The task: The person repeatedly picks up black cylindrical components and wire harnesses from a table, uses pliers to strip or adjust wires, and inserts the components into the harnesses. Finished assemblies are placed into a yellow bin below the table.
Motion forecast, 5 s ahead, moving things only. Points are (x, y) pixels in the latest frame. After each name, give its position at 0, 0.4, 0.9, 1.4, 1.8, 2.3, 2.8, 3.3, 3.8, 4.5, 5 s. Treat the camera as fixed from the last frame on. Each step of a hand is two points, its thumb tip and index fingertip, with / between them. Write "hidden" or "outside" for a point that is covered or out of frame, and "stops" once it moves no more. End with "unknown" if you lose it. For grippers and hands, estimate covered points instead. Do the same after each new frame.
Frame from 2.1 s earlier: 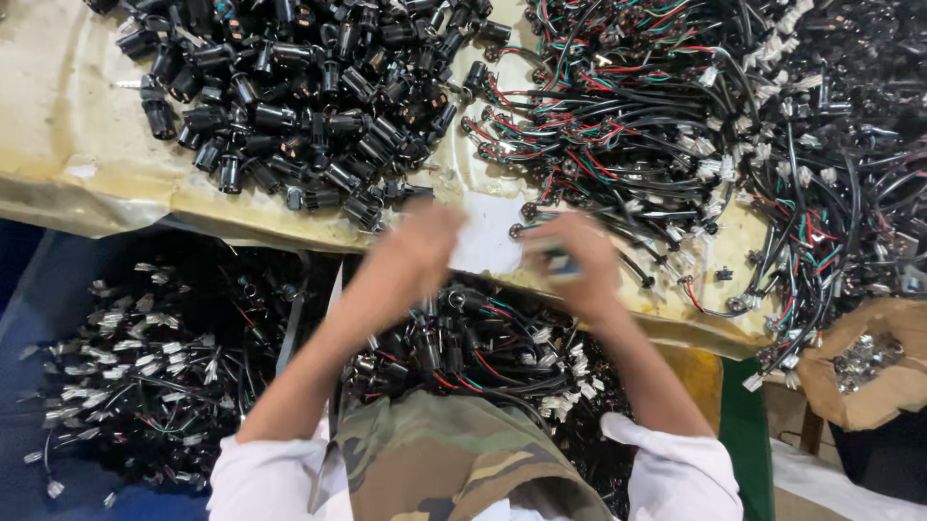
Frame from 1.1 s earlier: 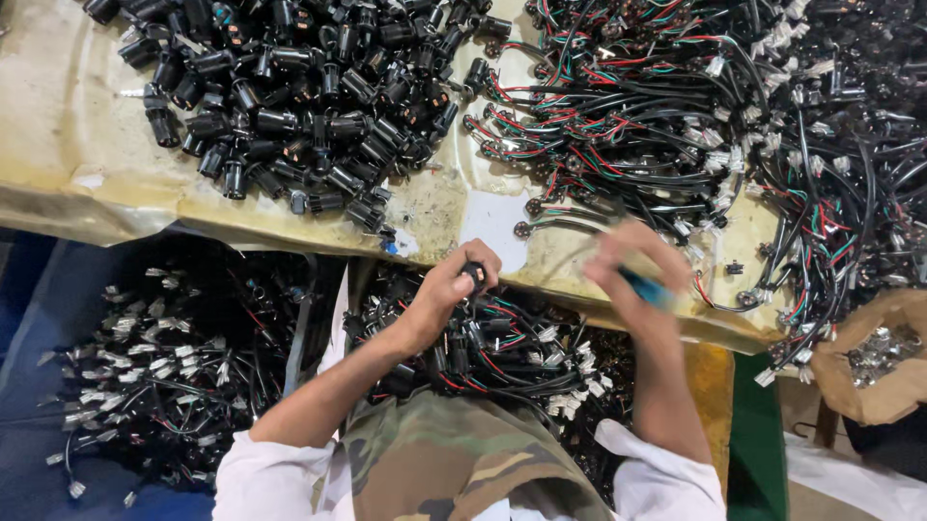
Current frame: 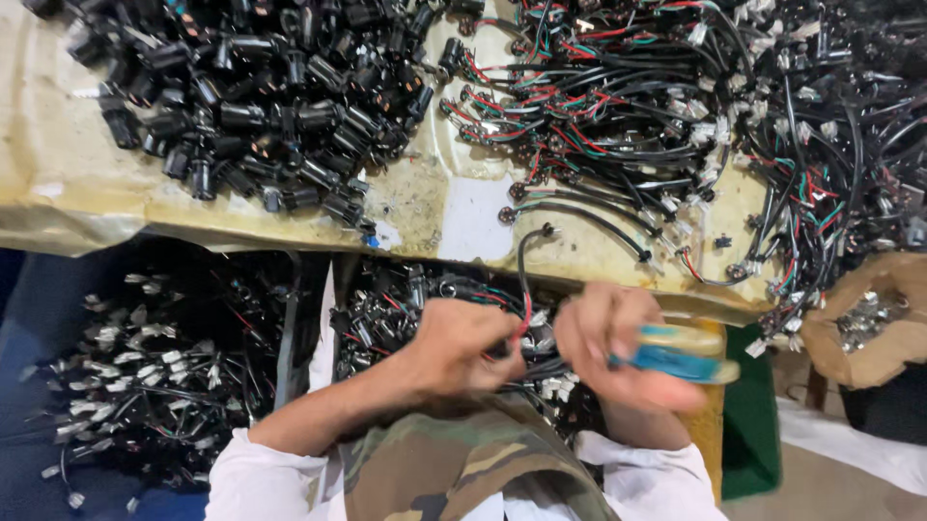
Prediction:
blue-handled pliers: (655, 352) (637, 350) (517, 188) (494, 241) (490, 254) (535, 316) (647, 354) (657, 301) (507, 228) (509, 232) (646, 303)
black cylindrical switch: (498, 347) (517, 353) hidden hidden hidden hidden hidden hidden hidden hidden hidden
black cylindrical switch: (342, 211) (342, 211) (342, 211) (351, 203) (443, 230) (480, 318) (495, 349) (476, 389) hidden hidden hidden
black cylindrical switch: hidden hidden hidden hidden hidden hidden hidden hidden hidden (355, 141) (479, 250)
black wire harness: (523, 268) (555, 272) hidden hidden hidden hidden hidden hidden hidden hidden hidden
black wire harness: (587, 198) (587, 198) (587, 198) (587, 198) (587, 198) (497, 232) (497, 246) (528, 318) hidden hidden hidden
black wire harness: (582, 214) (582, 214) (582, 214) (582, 214) (582, 214) (582, 214) (582, 214) (582, 214) (582, 214) (582, 214) (582, 187)
left hand: (516, 353)/(511, 334) (530, 385)/(516, 361) (442, 402)/(483, 346) (354, 223)/(354, 191) (450, 239)/(450, 212) (498, 347)/(505, 323) (511, 360)/(504, 338) (491, 413)/(497, 384) (356, 191)/(354, 166) (365, 160)/(354, 132) (493, 274)/(500, 251)
right hand: (626, 313)/(607, 323) (651, 382)/(601, 365) (515, 198)/(523, 179) (484, 252)/(492, 232) (496, 268)/(496, 241) (527, 329)/(516, 309) (592, 376)/(574, 346) (630, 319)/(601, 319) (504, 231)/(510, 218) (504, 246)/(514, 226) (549, 279)/(569, 265)

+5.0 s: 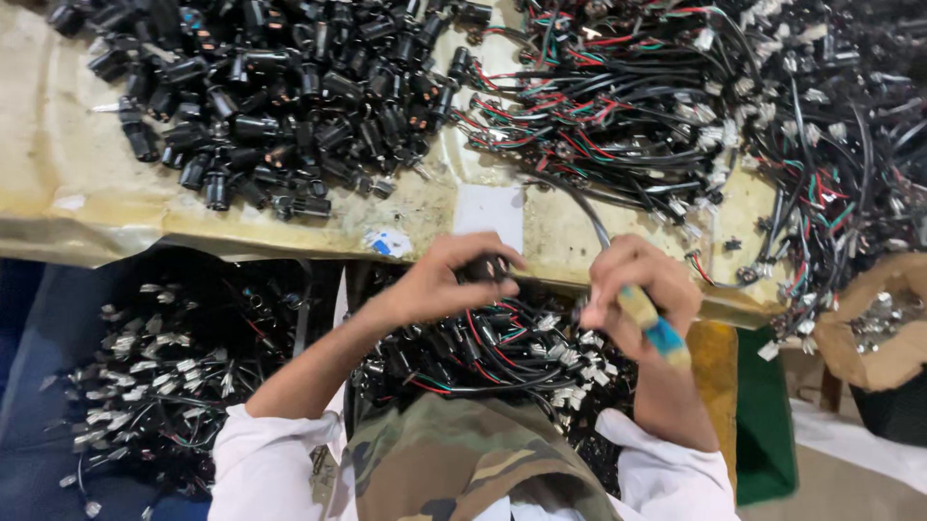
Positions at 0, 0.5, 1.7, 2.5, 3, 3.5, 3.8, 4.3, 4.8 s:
blue-handled pliers: (652, 324) (581, 326) (767, 168) (507, 248) (511, 249) (515, 250) (509, 252) (508, 260) (574, 333)
black cylindrical switch: (487, 269) (493, 322) hidden hidden hidden hidden hidden hidden hidden
black cylindrical switch: hidden hidden hidden (477, 227) (560, 283) (498, 94) (472, 15) stops
black cylindrical switch: hidden hidden hidden hidden hidden hidden (475, 71) (480, 214) (510, 322)
black wire harness: (587, 211) (515, 253) hidden hidden hidden hidden hidden hidden hidden
black wire harness: hidden hidden (744, 114) (584, 212) (584, 212) (584, 212) (584, 212) (584, 212) (540, 314)
left hand: (501, 293)/(508, 271) (515, 343)/(512, 317) (495, 74)/(475, 63) (485, 251)/(485, 215) (571, 302)/(579, 281) unknown
right hand: (556, 299)/(576, 285) (555, 325)/(561, 314) (737, 143)/(726, 150) (507, 270)/(507, 237) (507, 257)/(509, 235) (502, 260)/(517, 241) (501, 257)/(513, 239) (494, 265)/(516, 250) (540, 338)/(557, 318)

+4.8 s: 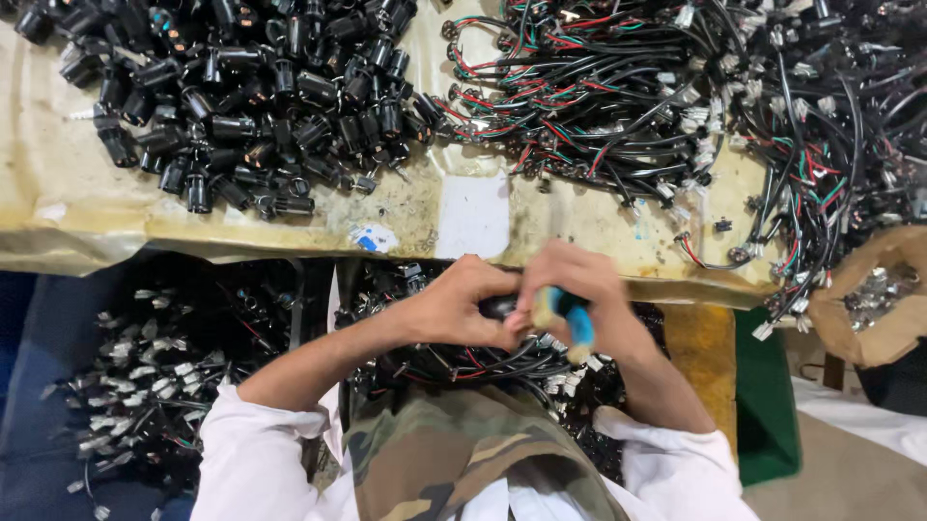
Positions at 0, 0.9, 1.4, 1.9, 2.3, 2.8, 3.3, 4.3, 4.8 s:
blue-handled pliers: (563, 316) (621, 315) (617, 131) (651, 134) (499, 233) (492, 240) (603, 271) (632, 289) (491, 214)
black cylindrical switch: (500, 307) (508, 355) hidden hidden hidden hidden hidden hidden hidden
black cylindrical switch: (429, 111) (429, 111) (429, 111) (433, 145) (447, 146) (442, 227) (458, 279) (489, 367) hidden
black wire harness: (533, 297) (519, 250) hidden hidden hidden hidden hidden hidden hidden
black wire harness: hidden hidden hidden (605, 121) (555, 136) (530, 154) (556, 194) (511, 266) hidden
left hand: (513, 336)/(518, 313) (526, 378)/(514, 356) (447, 351)/(484, 307) (430, 164)/(435, 146) (455, 172)/(447, 140) (441, 208)/(476, 204) (493, 297)/(507, 271) (510, 394)/(511, 367) (423, 197)/(413, 164)
right hand: (529, 322)/(545, 301) (634, 320)/(589, 336) (595, 146)/(606, 131) (616, 136)/(618, 136) (495, 249)/(504, 226) (488, 256)/(484, 220) (516, 273)/(534, 258) (632, 306)/(593, 322) (503, 234)/(498, 205)

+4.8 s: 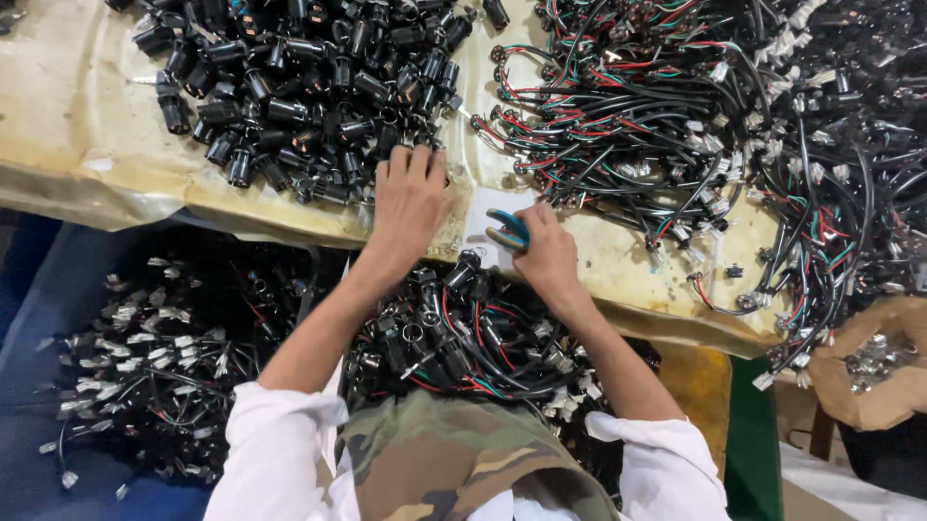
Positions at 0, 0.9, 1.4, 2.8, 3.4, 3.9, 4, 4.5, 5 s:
blue-handled pliers: (511, 232) (704, 344) (646, 315) (524, 168) (696, 96) (692, 112) (666, 124) (502, 242) (512, 234)
black cylindrical switch: hidden (486, 240) (502, 282) hidden hidden hidden hidden hidden hidden
black cylindrical switch: hidden (443, 153) (443, 153) (443, 153) (447, 137) (423, 213) (424, 226) (456, 241) (462, 266)
black wire harness: hidden (632, 167) (607, 222) hidden hidden hidden hidden hidden hidden
black wire harness: hidden hidden hidden hidden (650, 82) (636, 96) (626, 119) (568, 215) (587, 213)
left hand: (451, 205)/(447, 173) (476, 218)/(494, 240) (520, 310)/(523, 288) (449, 416)/(500, 384) (457, 149)/(442, 129) (454, 226)/(437, 205) (441, 236)/(442, 225) (465, 248)/(469, 239) (495, 285)/(490, 272)
right hand: (520, 252)/(519, 223) (614, 304)/(633, 295) (557, 297)/(577, 284) (534, 161)/(535, 145) (673, 75)/(668, 76) (642, 108)/(649, 105) (646, 112)/(651, 108) (499, 254)/(507, 229) (515, 243)/(517, 224)

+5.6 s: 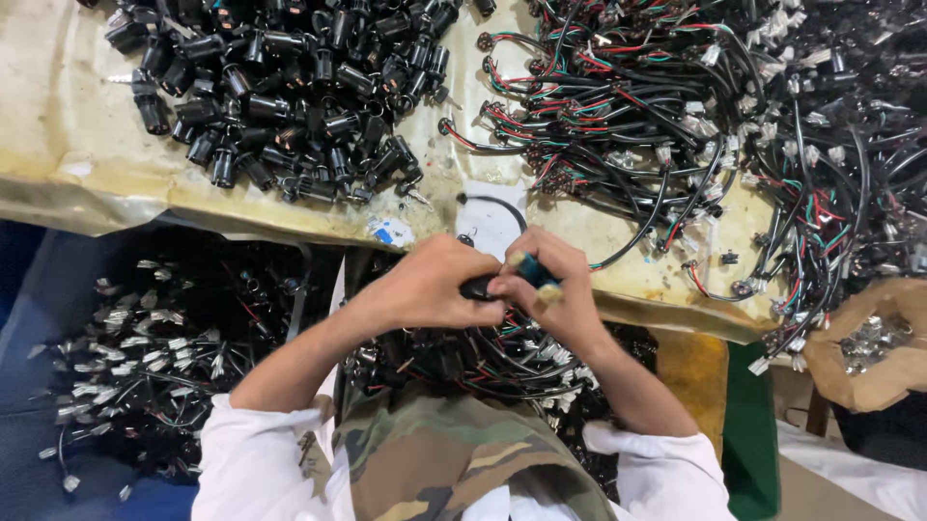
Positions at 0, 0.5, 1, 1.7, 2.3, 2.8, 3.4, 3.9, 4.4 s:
blue-handled pliers: (535, 275) (644, 337) (589, 277) (501, 230) (493, 233) (561, 296) (644, 338) (601, 189) (550, 195)
black cylindrical switch: (479, 287) (518, 357) hidden hidden hidden hidden hidden hidden hidden
black cylindrical switch: hidden hidden hidden (441, 192) (460, 249) (487, 298) (523, 366) (455, 373) hidden
black wire harness: (510, 211) (543, 263) hidden hidden hidden hidden hidden hidden hidden
black wire harness: (649, 224) (649, 224) (640, 213) (587, 186) (583, 187) (580, 221) (542, 259) (569, 341) hidden
left hand: (501, 316)/(493, 295) (542, 376)/(519, 353) (443, 389)/(486, 354) (450, 216)/(444, 178) (470, 257)/(475, 260) (500, 323)/(511, 289) (533, 377)/(521, 350) (485, 393)/(511, 371) (504, 419)/(556, 338)
right hand: (486, 284)/(508, 268) (659, 341)/(601, 353) (579, 272)/(591, 255) (500, 250)/(504, 211) (502, 251)/(503, 224) (531, 296)/(541, 283) (699, 367)/(618, 355) (585, 192)/(590, 195) (604, 321)/(622, 292)

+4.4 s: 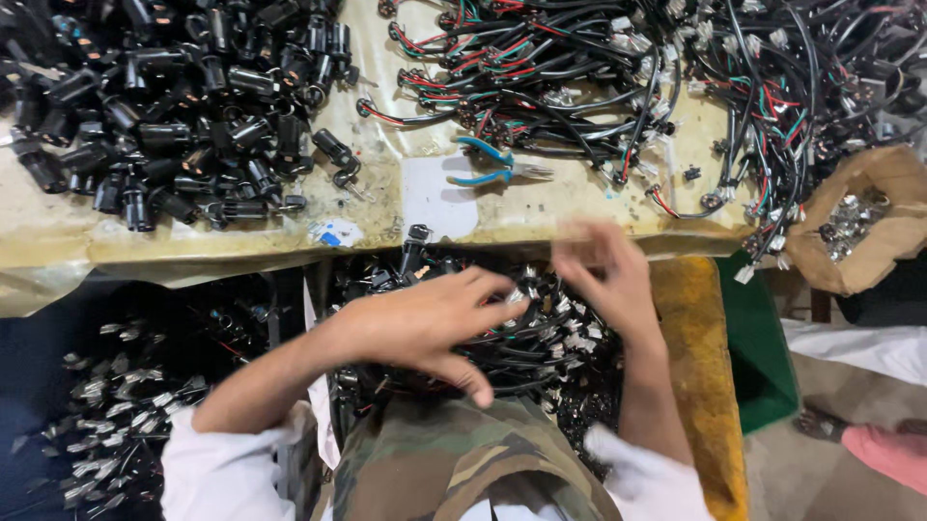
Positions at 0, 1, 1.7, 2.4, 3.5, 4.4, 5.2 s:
blue-handled pliers: (503, 166) (503, 166) (503, 166) (503, 166) (503, 166) (503, 166) (536, 158)
bundle of wired switch assemblies: (478, 336) (484, 351) (472, 342) (459, 342) outside (132, 447) (132, 447)
left hand: (473, 401)/(509, 304) (544, 343)/(547, 315) (558, 318)/(532, 293) (485, 357)/(473, 232) outside (242, 280)/(237, 270) (600, 51)/outside
right hand: (557, 272)/(568, 237) (547, 378)/(519, 369) (568, 335)/(528, 326) (507, 343)/(485, 341) outside (468, 200)/(490, 158) (532, 173)/(551, 136)

